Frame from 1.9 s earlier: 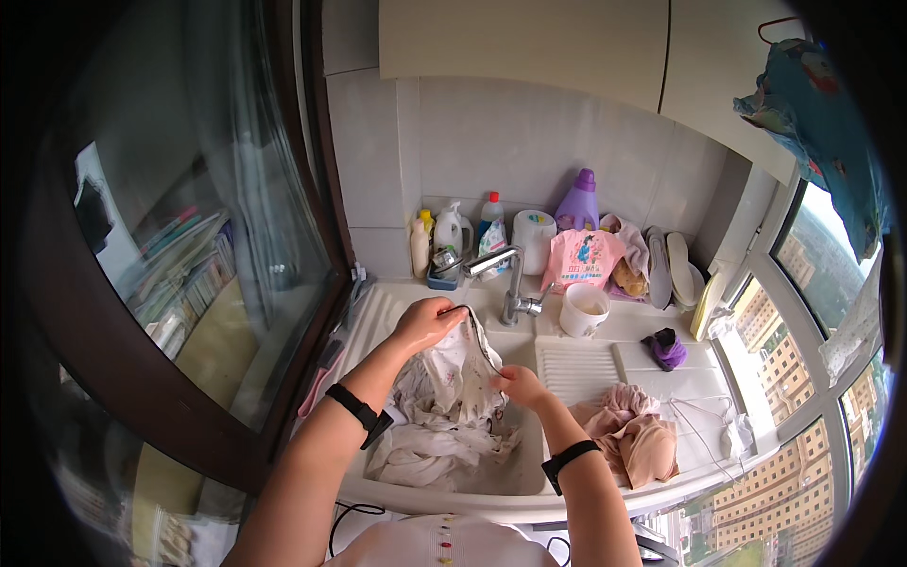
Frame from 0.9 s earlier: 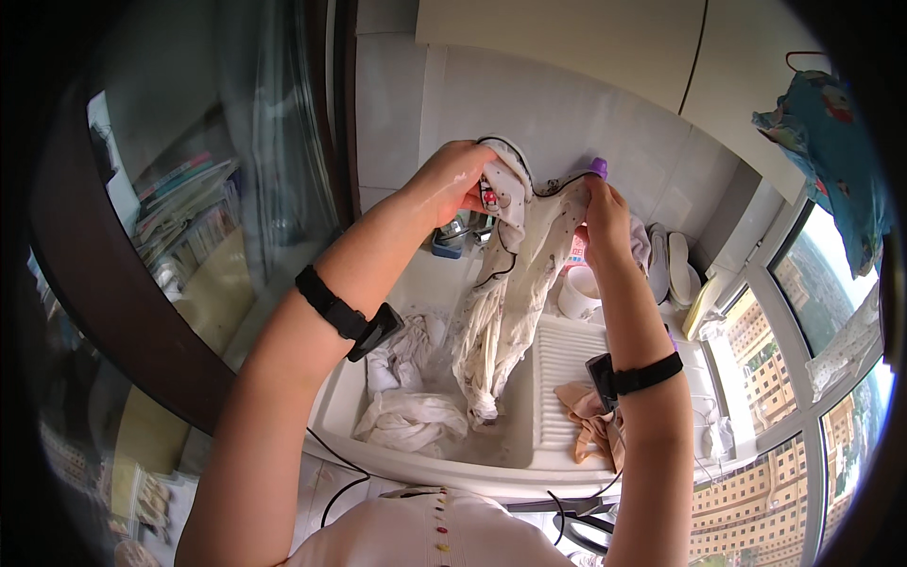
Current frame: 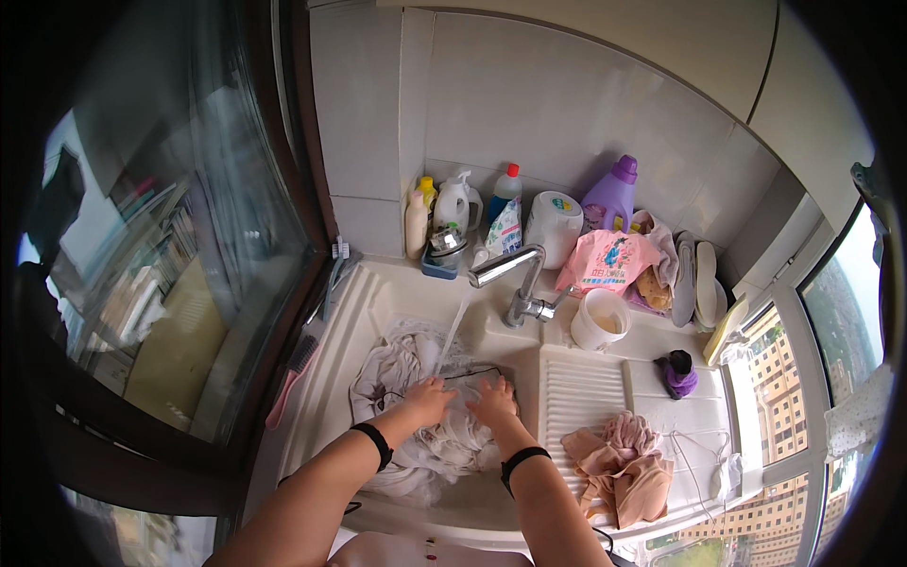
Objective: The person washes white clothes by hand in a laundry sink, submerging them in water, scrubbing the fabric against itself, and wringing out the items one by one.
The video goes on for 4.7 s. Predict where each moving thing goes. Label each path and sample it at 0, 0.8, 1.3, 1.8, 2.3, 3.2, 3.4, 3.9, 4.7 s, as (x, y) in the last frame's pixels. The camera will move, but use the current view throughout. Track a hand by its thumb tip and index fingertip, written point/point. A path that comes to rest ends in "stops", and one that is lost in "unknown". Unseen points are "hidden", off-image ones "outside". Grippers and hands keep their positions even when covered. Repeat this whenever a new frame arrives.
white patterned garment with black trim: (456, 418) (457, 448) (457, 438) (447, 439) (454, 445) (457, 428) (448, 433) (446, 439) (448, 426)
left hand: (447, 412)/(453, 393) (454, 416)/(452, 402) (446, 390)/(451, 397) (442, 410)/(441, 398) (447, 416)/(442, 409) (451, 394)/(454, 401) (433, 389)/(431, 403) (414, 414)/(403, 420) (443, 389)/(439, 386)
right hand: (471, 407)/(485, 385) (471, 412)/(478, 402) (427, 397)/(434, 404) (457, 397)/(468, 381) (477, 401)/(484, 401) (430, 386)/(436, 388) (480, 372)/(488, 380) (487, 389)/(499, 386) (458, 376)/(467, 377)

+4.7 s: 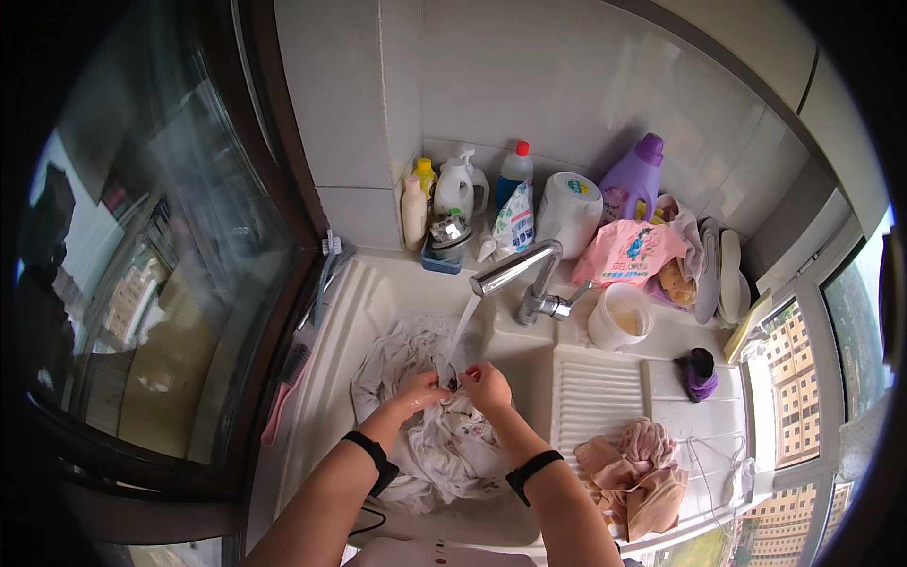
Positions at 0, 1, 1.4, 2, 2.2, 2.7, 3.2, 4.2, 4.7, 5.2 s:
white patterned garment with black trim: (453, 430) (464, 374) (439, 395) (463, 400) (465, 404) (444, 404) (424, 389) (431, 384) (441, 382) (451, 398)
left hand: (448, 389)/(444, 385) (404, 310)/(404, 292) (401, 368)/(398, 358) (448, 441)/(450, 411) (450, 430)/(454, 415) (422, 391)/(443, 394) (403, 369)/(401, 368) (423, 377)/(424, 372) (394, 354)/(387, 345) (438, 415)/(432, 389)
right hand: (464, 377)/(474, 377) (559, 301)/(572, 289) (468, 457)/(473, 442) (466, 446)/(478, 411) (474, 431)/(482, 408) (408, 412)/(420, 400) (462, 428)/(479, 422) (453, 403)/(452, 388) (494, 384)/(504, 375) (455, 419)/(469, 400)

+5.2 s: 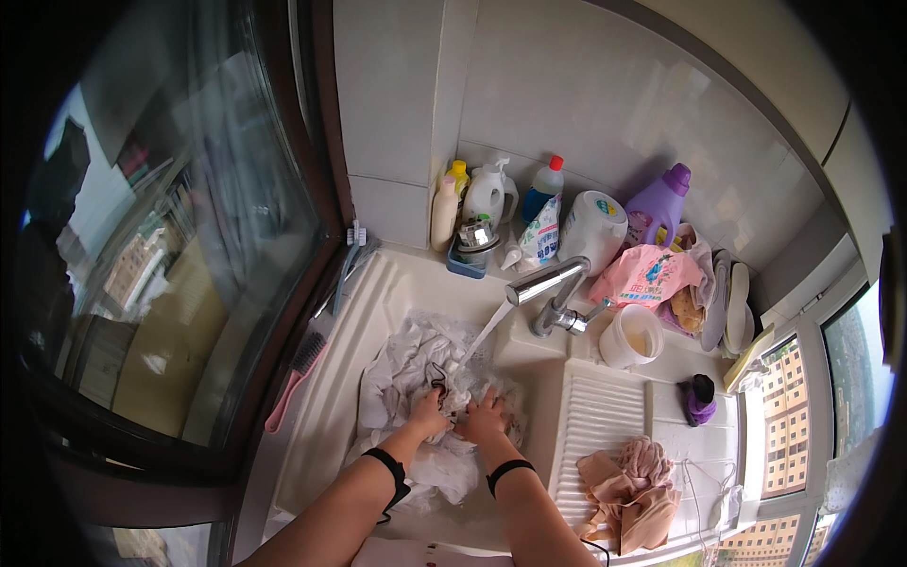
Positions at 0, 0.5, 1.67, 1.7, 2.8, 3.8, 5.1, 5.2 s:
white patterned garment with black trim: (456, 400) (448, 399) (466, 399) (470, 398) (460, 416) (502, 396) (460, 419) (467, 411)
left hand: (442, 416)/(438, 389) (438, 400)/(445, 401) (453, 422)/(452, 397) (452, 417)/(450, 395) (464, 376)/(464, 375) (461, 337)/(464, 345) (461, 420)/(463, 401) (470, 416)/(469, 401)
right hand: (459, 421)/(474, 403) (450, 410)/(471, 394) (475, 409)/(492, 402) (477, 408)/(495, 401) (458, 402)/(466, 387) (593, 350)/(595, 327) (473, 410)/(490, 391) (482, 406)/(499, 388)

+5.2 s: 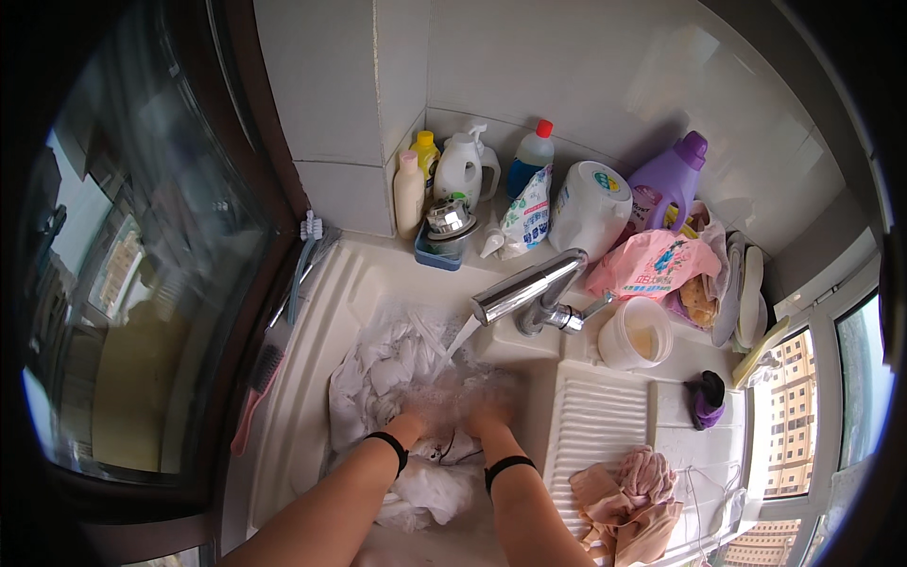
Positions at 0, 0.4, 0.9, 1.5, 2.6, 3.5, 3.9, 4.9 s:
white patterned garment with black trim: (451, 411) (444, 414) (471, 393) (481, 343) (510, 383) (503, 432) (470, 472) (622, 397)
left hand: (454, 418)/(452, 400) (472, 426)/(473, 409) (468, 384)/(471, 377) (426, 333)/(451, 337) (448, 406)/(487, 417) (501, 480)/(501, 462) (473, 517)/(483, 497) (614, 418)/(625, 425)
right hand: (468, 404)/(486, 383) (522, 355)/(525, 350) (568, 315)/(587, 296) (487, 390)/(489, 372) (583, 397)/(547, 377) (524, 446)/(499, 443) (475, 472)/(460, 479) (617, 508)/(623, 493)

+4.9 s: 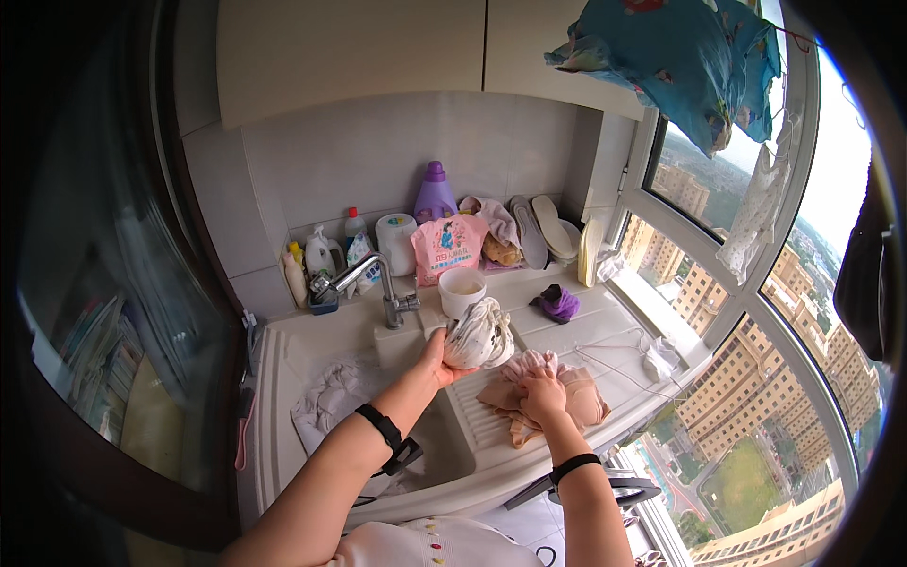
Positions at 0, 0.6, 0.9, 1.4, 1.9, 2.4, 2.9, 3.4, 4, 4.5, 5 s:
plain cream-white garment: (377, 463) (377, 463) (360, 469) (383, 418) (379, 423) (391, 448) (386, 456) (390, 471) (357, 373) (353, 392) (368, 410)
left hand: (447, 327)/(467, 334) (410, 382)/(410, 389) (330, 401)/(329, 404) (384, 444)/(371, 410) (378, 460)/(378, 431) (371, 436)/(352, 447) (379, 470)/(379, 458) (374, 476)/(364, 470) (343, 359)/(353, 352) (306, 365)/(314, 370) (352, 382)/(359, 388)
right hand: (524, 399)/(521, 387) (423, 408)/(422, 393) (381, 459)/(366, 441) (399, 380)/(398, 371) (405, 446)/(396, 405) (401, 429)/(400, 408) (392, 453)/(390, 450) (405, 449)/(403, 440) (388, 351)/(381, 353) (402, 351)/(403, 351) (372, 370)/(381, 373)

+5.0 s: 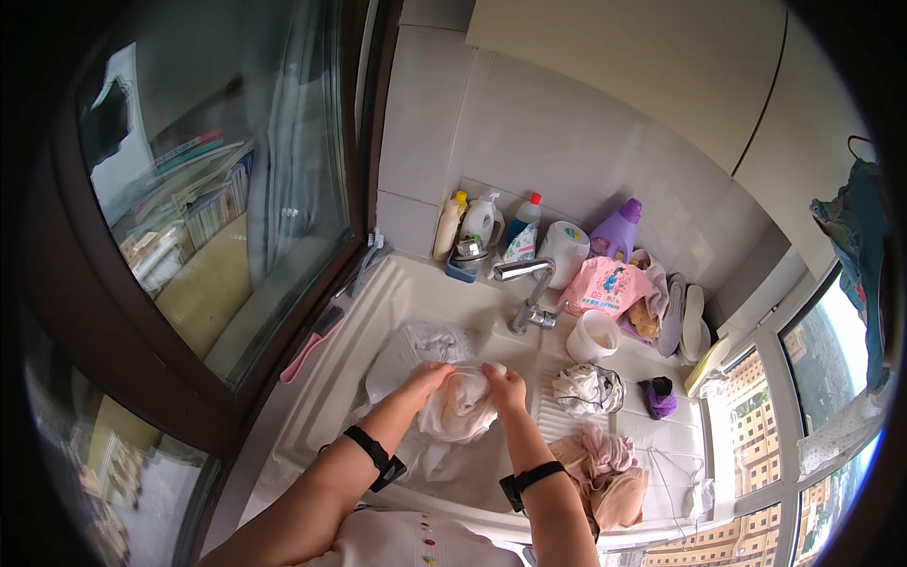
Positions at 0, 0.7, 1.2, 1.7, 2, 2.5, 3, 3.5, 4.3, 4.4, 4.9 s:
white patterned garment with black trim: (587, 390) (587, 390) (587, 390) (587, 390) (587, 390) (612, 421) (593, 417) stops
plain cream-white garment: (461, 404) (452, 408) (445, 414) (455, 393) (468, 427) (469, 426) (440, 420) (442, 426) (439, 415) stops
left hand: (460, 367)/(460, 373) (446, 373)/(461, 373) (404, 391)/(427, 395) (438, 365)/(446, 378) (449, 397)/(440, 403) (461, 402)/(453, 402) (428, 468)/(451, 423) (428, 440)/(440, 414) (438, 429)/(444, 404) (439, 425)/(447, 395) (422, 436)/(431, 413)
right hand: (484, 366)/(488, 371) (460, 376)/(470, 382) (394, 428)/(404, 422) (485, 375)/(494, 375) (539, 382)/(561, 363) (586, 433)/(596, 427) (437, 454)/(456, 416) (449, 434)/(456, 412) (453, 422)/(462, 413) (454, 423)/(461, 416) (449, 431)/(464, 414)

